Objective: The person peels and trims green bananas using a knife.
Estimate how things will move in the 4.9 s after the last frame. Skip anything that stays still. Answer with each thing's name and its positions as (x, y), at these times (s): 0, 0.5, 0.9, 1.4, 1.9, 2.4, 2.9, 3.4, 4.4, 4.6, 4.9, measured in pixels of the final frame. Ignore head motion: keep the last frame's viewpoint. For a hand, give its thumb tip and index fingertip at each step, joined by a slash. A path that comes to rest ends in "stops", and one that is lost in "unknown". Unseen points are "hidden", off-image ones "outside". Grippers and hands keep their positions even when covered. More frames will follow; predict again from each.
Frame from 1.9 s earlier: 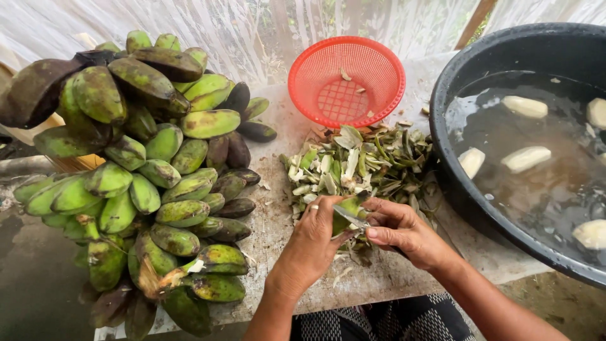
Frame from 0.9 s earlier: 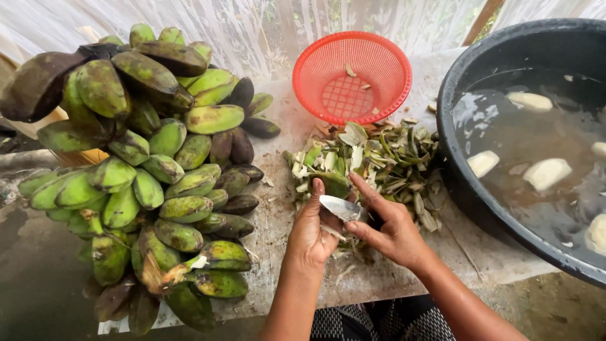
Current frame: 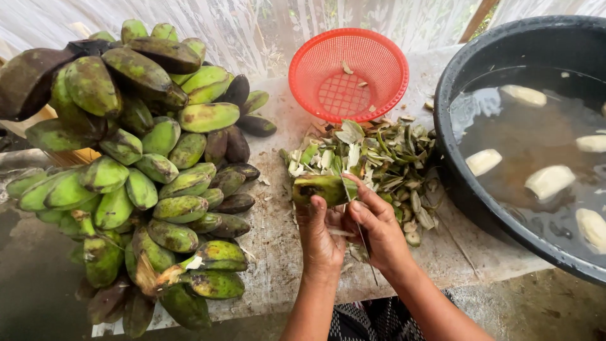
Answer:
green banana: (319, 190) (321, 194) (314, 194) (331, 178) (335, 185) (328, 190) (332, 189) (350, 198) (331, 201) (327, 196) (323, 188)
kitchen knife: (358, 225) (362, 215) (393, 179) (358, 211) (355, 206) (359, 224) (364, 213) (376, 216) (389, 221) (406, 192) (356, 218)
left hand: (316, 202)/(312, 179) (305, 192)/(317, 176) (299, 180)/(315, 172) (313, 170)/(326, 155) (319, 178)/(325, 160) (320, 183)/(320, 159) (343, 201)/(334, 176) (365, 210)/(351, 185) (316, 206)/(324, 177) (308, 196)/(317, 169) (312, 190)/(315, 167)
right hand: (354, 204)/(345, 175) (357, 207)/(341, 190) (389, 175)/(403, 134) (353, 225)/(350, 174) (357, 218)/(349, 187) (360, 216)/(348, 195) (360, 218)/(349, 179) (366, 192)/(350, 181) (379, 195)/(363, 192) (398, 168)/(393, 138) (354, 230)/(351, 177)

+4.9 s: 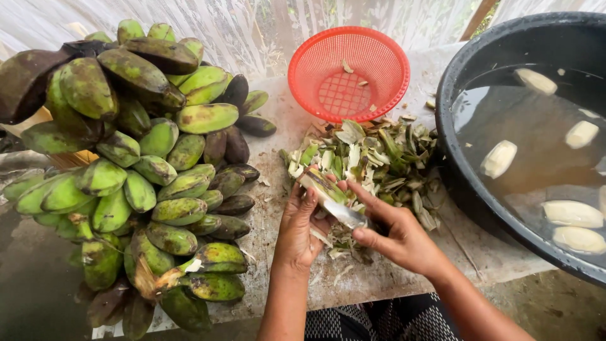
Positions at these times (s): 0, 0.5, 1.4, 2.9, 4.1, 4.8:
green banana: (322, 189) (324, 189) (324, 194) (334, 193) (321, 180) (327, 189)
kitchen knife: (356, 220) (356, 220) (356, 227) (366, 222) (354, 218) (370, 227)
left hand: (311, 191)/(314, 168) (315, 194)/(311, 167) (325, 201)/(315, 173) (346, 205)/(330, 179) (308, 187)/(308, 157) (325, 202)/(308, 169)
right hand: (353, 232)/(351, 178) (352, 235)/(345, 188) (356, 220)/(346, 202) (357, 198)/(344, 187) (349, 233)/(342, 180) (361, 214)/(352, 195)

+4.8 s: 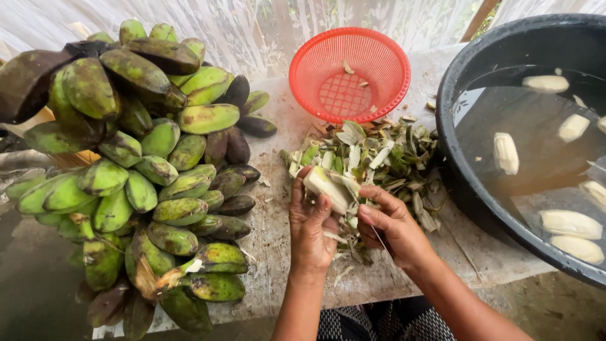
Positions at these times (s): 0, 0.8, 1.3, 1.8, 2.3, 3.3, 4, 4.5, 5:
green banana: (328, 189) (334, 193) (331, 192) (307, 186) (322, 192) (329, 193) (336, 199) (338, 203) (333, 210)
kitchen knife: (371, 227) (363, 219) (379, 213) (403, 163) (355, 219) (353, 214) (366, 224) (381, 220) (388, 213)
left hand: (326, 203)/(309, 170) (346, 206)/(327, 176) (323, 202)/(311, 171) (294, 192)/(294, 169) (318, 198)/(309, 170) (335, 209)/(325, 179) (348, 213)/(331, 182) (342, 215)/(334, 183) (326, 218)/(334, 190)
right hand: (362, 215)/(352, 195) (357, 205)/(345, 180) (377, 190)/(354, 181) (401, 169)/(415, 131) (353, 237)/(346, 189) (353, 232)/(346, 179) (356, 219)/(342, 189) (366, 202)/(350, 194) (374, 190)/(355, 177)

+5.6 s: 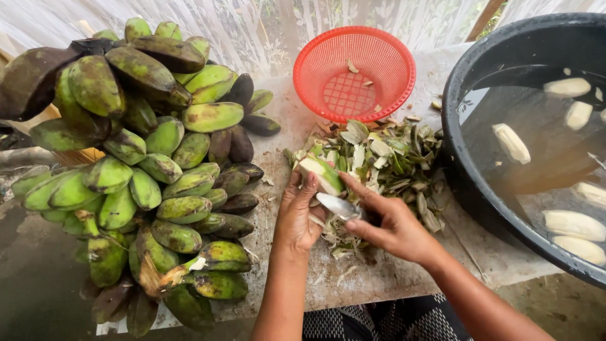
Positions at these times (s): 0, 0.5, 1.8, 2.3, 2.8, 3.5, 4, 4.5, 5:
green banana: (321, 176) (328, 185) (327, 185) (330, 190) (345, 205) (331, 189) (345, 196) (336, 199) (317, 190)
kitchen knife: (350, 211) (354, 215) (354, 216) (352, 211) (398, 217) (348, 213) (376, 231) (379, 224) (385, 169)
left hand: (313, 178)/(315, 161) (316, 184)/(324, 172) (320, 192)/(319, 165) (327, 198)/(320, 169) (347, 209)/(342, 178) (331, 206)/(328, 175) (349, 209)/(342, 181) (335, 209)/(330, 181) (302, 194)/(307, 172)
right hand: (349, 226)/(347, 174) (355, 230)/(346, 189) (349, 232)/(344, 183) (356, 223)/(347, 193) (393, 185)/(375, 171) (348, 226)/(341, 183) (365, 210)/(346, 187) (377, 200)/(356, 196) (378, 177)/(385, 147)

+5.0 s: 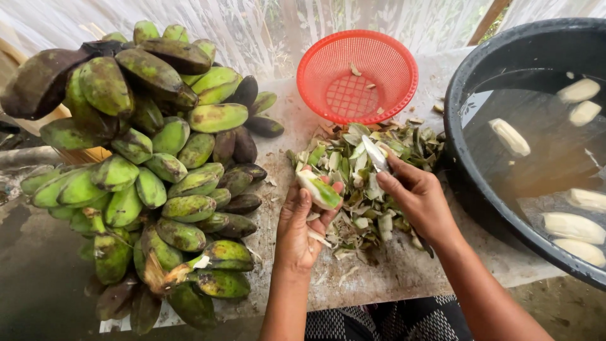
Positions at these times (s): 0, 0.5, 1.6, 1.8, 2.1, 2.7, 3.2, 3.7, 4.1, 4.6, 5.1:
green banana: (319, 189) (324, 188) (336, 195) (327, 200) (322, 185) (321, 190) (310, 186) (321, 183) (316, 198) (325, 199) (327, 197)
kitchen knife: (386, 170) (353, 217) (380, 217) (407, 184) (343, 209) (343, 208) (403, 175) (348, 211) (393, 211) (358, 190) (341, 224)
left hand: (304, 193)/(309, 172) (313, 191)/(314, 175) (326, 201)/(322, 171) (315, 204)/(315, 173) (317, 197)/(308, 168) (321, 204)/(310, 178) (297, 194)/(294, 172) (307, 187)/(311, 167) (296, 186)/(324, 169) (314, 179)/(333, 169) (317, 183)/(331, 171)
right hand: (379, 177)/(387, 148) (349, 230)/(344, 181) (380, 193)/(358, 188) (399, 157)/(389, 135) (343, 221)/(344, 170) (342, 218)/(334, 182) (398, 154)/(393, 134) (348, 226)/(340, 182) (389, 190)/(360, 173) (357, 193)/(362, 203) (348, 227)/(356, 227)

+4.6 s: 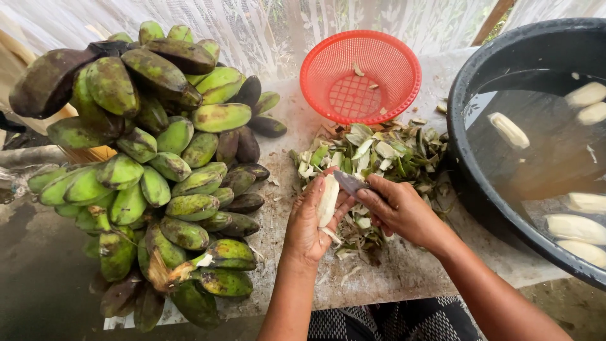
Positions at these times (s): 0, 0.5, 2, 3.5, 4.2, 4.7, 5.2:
green banana: (327, 200) (329, 198) (338, 199) (337, 197) (334, 169) (347, 191) (346, 194)
kitchen knife: (360, 190) (343, 224) (358, 203) (346, 228) (350, 211) (375, 178) (372, 179)
left hand: (317, 179)/(336, 170) (320, 183)/(334, 172) (329, 190)/(336, 171) (333, 190)/(334, 170) (323, 185)/(332, 169) (336, 199)/(341, 178) (338, 211)/(341, 183)
right hand: (359, 194)/(364, 203) (350, 228)/(358, 227) (359, 215)/(357, 219) (348, 236)/(362, 238) (356, 219)/(361, 221) (377, 181)/(384, 201) (374, 190)/(378, 200)

